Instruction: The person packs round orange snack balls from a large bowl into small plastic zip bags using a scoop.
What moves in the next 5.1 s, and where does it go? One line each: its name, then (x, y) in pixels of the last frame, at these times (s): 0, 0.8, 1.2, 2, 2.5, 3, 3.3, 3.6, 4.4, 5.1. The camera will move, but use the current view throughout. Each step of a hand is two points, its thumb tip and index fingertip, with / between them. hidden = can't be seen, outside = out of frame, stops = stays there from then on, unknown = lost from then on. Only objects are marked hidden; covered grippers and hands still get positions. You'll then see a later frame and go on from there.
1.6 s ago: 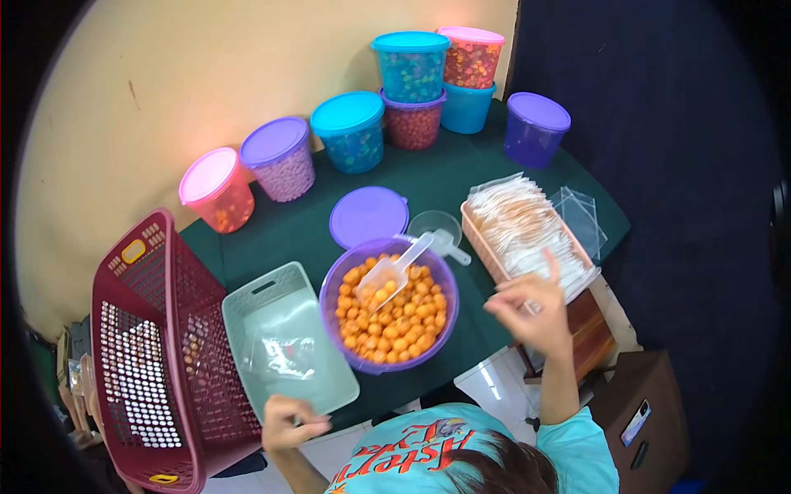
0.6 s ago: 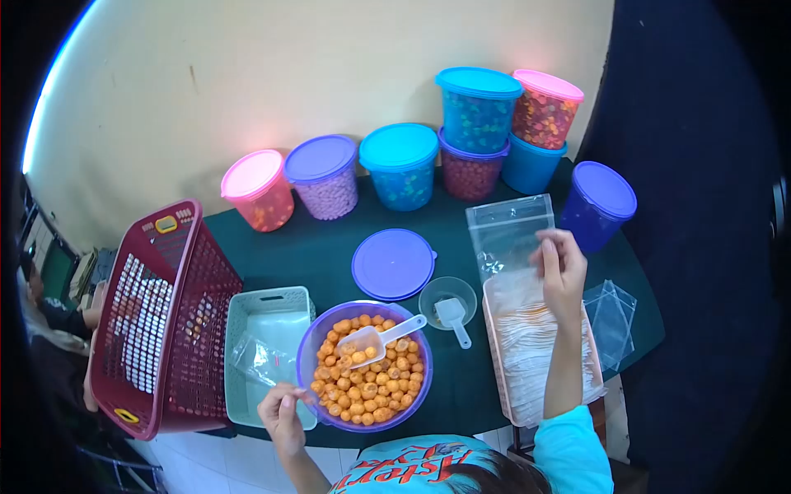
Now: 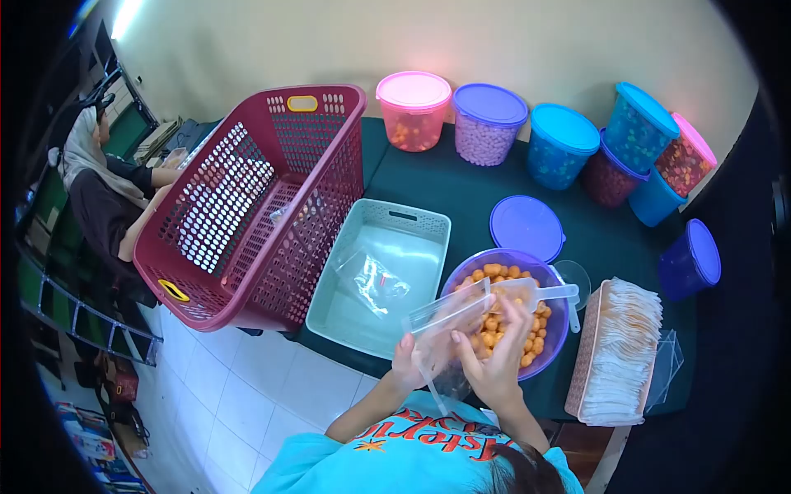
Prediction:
translucent plastic scoop: (525, 294) (525, 294) (525, 294) (525, 294) (525, 294) (520, 296) (519, 299) (515, 300) (556, 312) (530, 338)
clear zip bag: (447, 340) (357, 350) (378, 340) (432, 362) (422, 374) (423, 351) (423, 320) (438, 311) (426, 326) (434, 330)
left hand: (394, 330)/(471, 286) (318, 303)/(409, 304) (348, 323)/(427, 305) (396, 413)/(444, 342) (404, 421)/(448, 331) (406, 388)/(443, 324) (424, 357)/(439, 288) (447, 346)/(450, 279) (441, 343)/(425, 287) (437, 365)/(438, 291)
right hand: (471, 328)/(504, 298) (388, 321)/(384, 314) (415, 339)/(414, 334) (479, 373)/(484, 367) (456, 390)/(460, 384) (540, 308)/(548, 263) (544, 314)/(538, 285) (544, 314)/(536, 292) (588, 311)/(578, 305) (554, 349)/(554, 333)

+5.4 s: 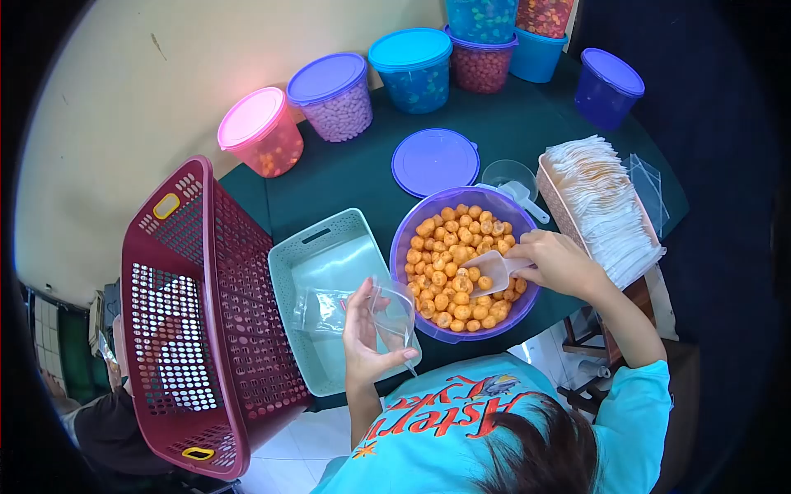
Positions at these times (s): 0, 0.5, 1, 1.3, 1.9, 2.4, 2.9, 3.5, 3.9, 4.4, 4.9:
translucent plastic scoop: (492, 270) (478, 262) (461, 255) (458, 247) (476, 248) (476, 243) (448, 277) (480, 242) stops
clear zip bag: (392, 321) (403, 315) (427, 310) (421, 321) (396, 315) (389, 314) (428, 314) (361, 346) (401, 317) (426, 316) (458, 297)
left hand: (419, 353)/(370, 282) (426, 347)/(379, 278) (461, 331)/(408, 271) (450, 336)/(392, 285) (428, 343)/(370, 276) (419, 337)/(366, 276) (463, 332)/(407, 267) (296, 352)/(332, 297) (329, 322)/(366, 268) (427, 341)/(411, 274) (476, 334)/(432, 263)
right hand: (522, 274)/(516, 261) (511, 265)/(501, 249) (502, 235)/(482, 219) (498, 217)/(476, 212) (508, 240)/(494, 228) (511, 237)/(496, 219) (498, 245)/(481, 244) (512, 229)/(497, 215) (449, 346)/(434, 300) (446, 377)/(452, 290) (490, 355)/(491, 276)

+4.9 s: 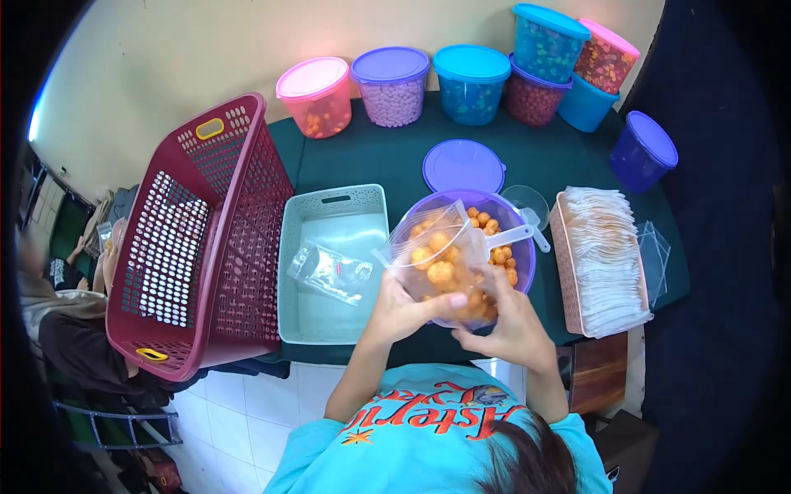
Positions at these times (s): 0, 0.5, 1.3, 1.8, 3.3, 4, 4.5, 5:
clear zip bag: (444, 268) (486, 277) (531, 265) (542, 252) (511, 305) (522, 323) (516, 331) (535, 323)
left hand: (449, 297)/(431, 229) (486, 272)/(461, 236) (401, 284)/(368, 259) (470, 285)/(440, 254) (475, 295)/(475, 277) (445, 311)/(472, 260) (430, 310)/(509, 261) (453, 316)/(525, 264)
right hand: (456, 338)/(479, 265) (528, 312)/(526, 287) (566, 268)/(558, 261) (581, 270)/(569, 252) (530, 324)/(521, 287) (538, 326)/(518, 302) (531, 335)/(515, 317) (547, 320)/(526, 299)

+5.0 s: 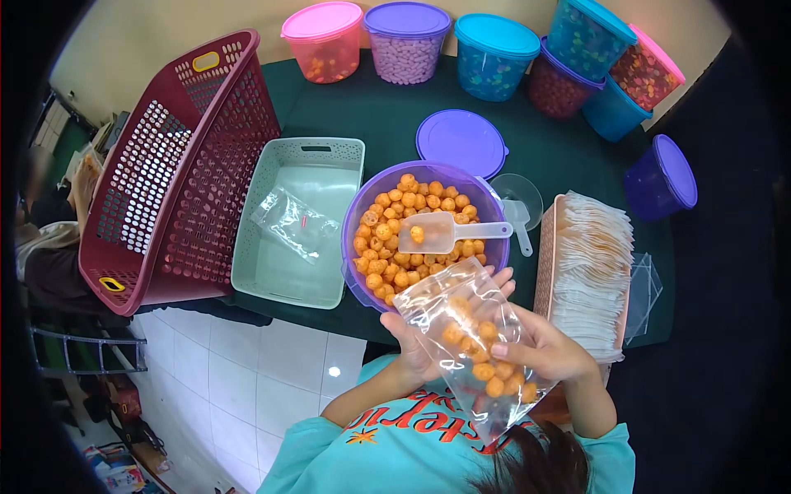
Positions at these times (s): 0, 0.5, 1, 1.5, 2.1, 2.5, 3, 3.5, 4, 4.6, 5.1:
clear zip bag: (476, 346) (471, 352) (462, 356) (472, 369) (480, 337) (500, 346) (425, 384) (217, 369) (154, 350) (145, 342) (189, 343)
left hand: (374, 314)/(489, 269) (391, 291)/(475, 265) (377, 307)/(475, 265) (382, 314)/(475, 262) (413, 316)/(428, 271) (445, 331)/(444, 285) (434, 371)/(415, 304) (302, 357)/(291, 304) (231, 334)/(229, 325) (226, 332)/(227, 324) (237, 308)/(238, 301)
right hand: (491, 348)/(477, 313) (490, 339)/(472, 315) (490, 343)/(477, 317) (494, 349)/(480, 319) (474, 349)/(482, 298) (491, 333)/(500, 269) (444, 364)/(439, 295) (319, 343)/(310, 313) (251, 335)/(245, 327) (229, 326)/(230, 321) (286, 310)/(283, 303)

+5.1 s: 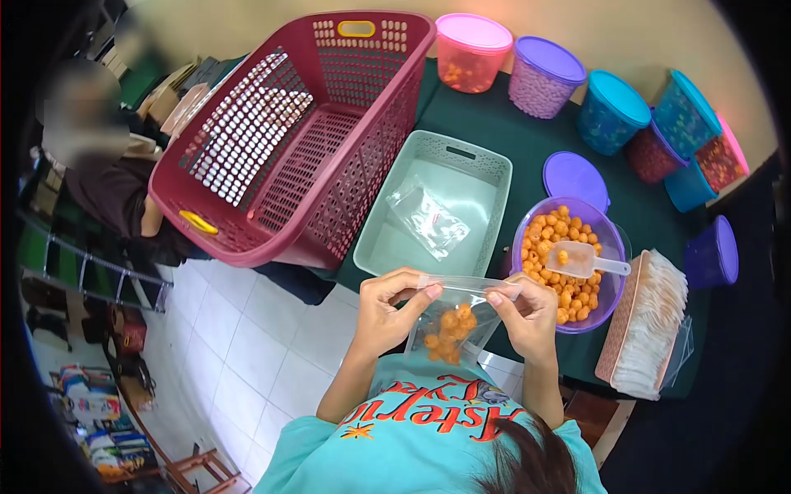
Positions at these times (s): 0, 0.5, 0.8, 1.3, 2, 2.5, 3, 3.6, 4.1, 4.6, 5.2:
clear zip bag: (452, 322) (404, 355) (330, 223) (321, 201) hidden hidden hidden hidden hidden hidden hidden
clear zip bag: hidden hidden hidden hidden hidden (667, 273) (668, 273) (552, 280) (468, 291) (506, 311) (576, 346)
left hand: (434, 291)/(438, 283) (382, 330)/(394, 311) (309, 296)/(337, 279) (379, 277)/(391, 268) (559, 316)/(563, 313) (606, 295)/(605, 295) (593, 284)/(594, 283) (519, 216)/(571, 248) (435, 241)/(523, 247) (493, 297)/(557, 261) (563, 347)/(593, 292)
right hand: (490, 300)/(488, 293) (461, 308)/(454, 305) (435, 196)/(412, 181) (336, 205)/(338, 175) (652, 348)/(640, 349) (667, 266)/(665, 259) (671, 275)/(668, 269) (591, 287)/(586, 281) (502, 284)/(523, 287) (536, 299)/(574, 278) (576, 319)/(593, 306)

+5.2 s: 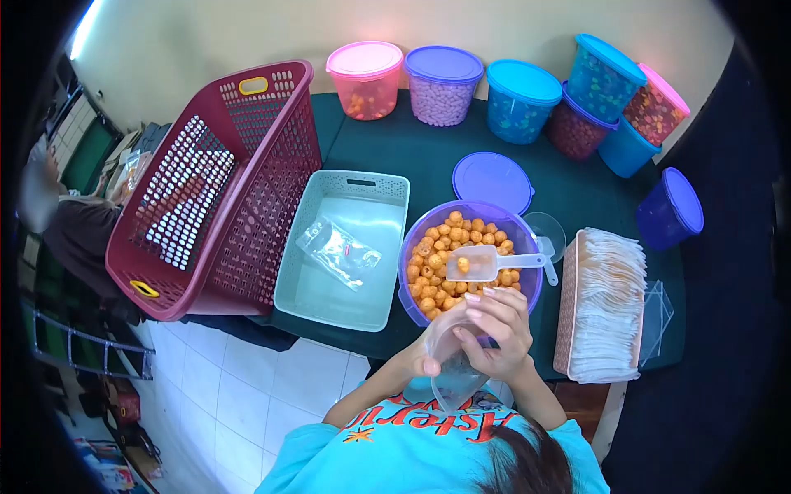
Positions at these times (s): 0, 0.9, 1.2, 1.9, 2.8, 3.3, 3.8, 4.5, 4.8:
translucent plastic scoop: (487, 263) (487, 263) (487, 263) (487, 263) (487, 263) (484, 262) (476, 310) (405, 337) (415, 354)
clear zip bag: (457, 359) (406, 360) (353, 342) (381, 302) (391, 373) (388, 336) (376, 313) (383, 316) (391, 349)
left hand: (425, 365)/(483, 297) (361, 351)/(458, 304) (310, 355)/(410, 297) (356, 342)/(365, 328) (375, 411)/(454, 338) (411, 384)/(410, 299) (396, 359)/(399, 280) (406, 369)/(433, 320) (396, 389)/(426, 321)
right hand: (456, 330)/(462, 315) (423, 332)/(417, 329) (388, 336)/(377, 333) (415, 300)/(420, 297) (444, 385)/(450, 378) (522, 269)/(521, 251) (533, 310)/(530, 298) (431, 375)/(425, 350) (478, 384)/(464, 365)

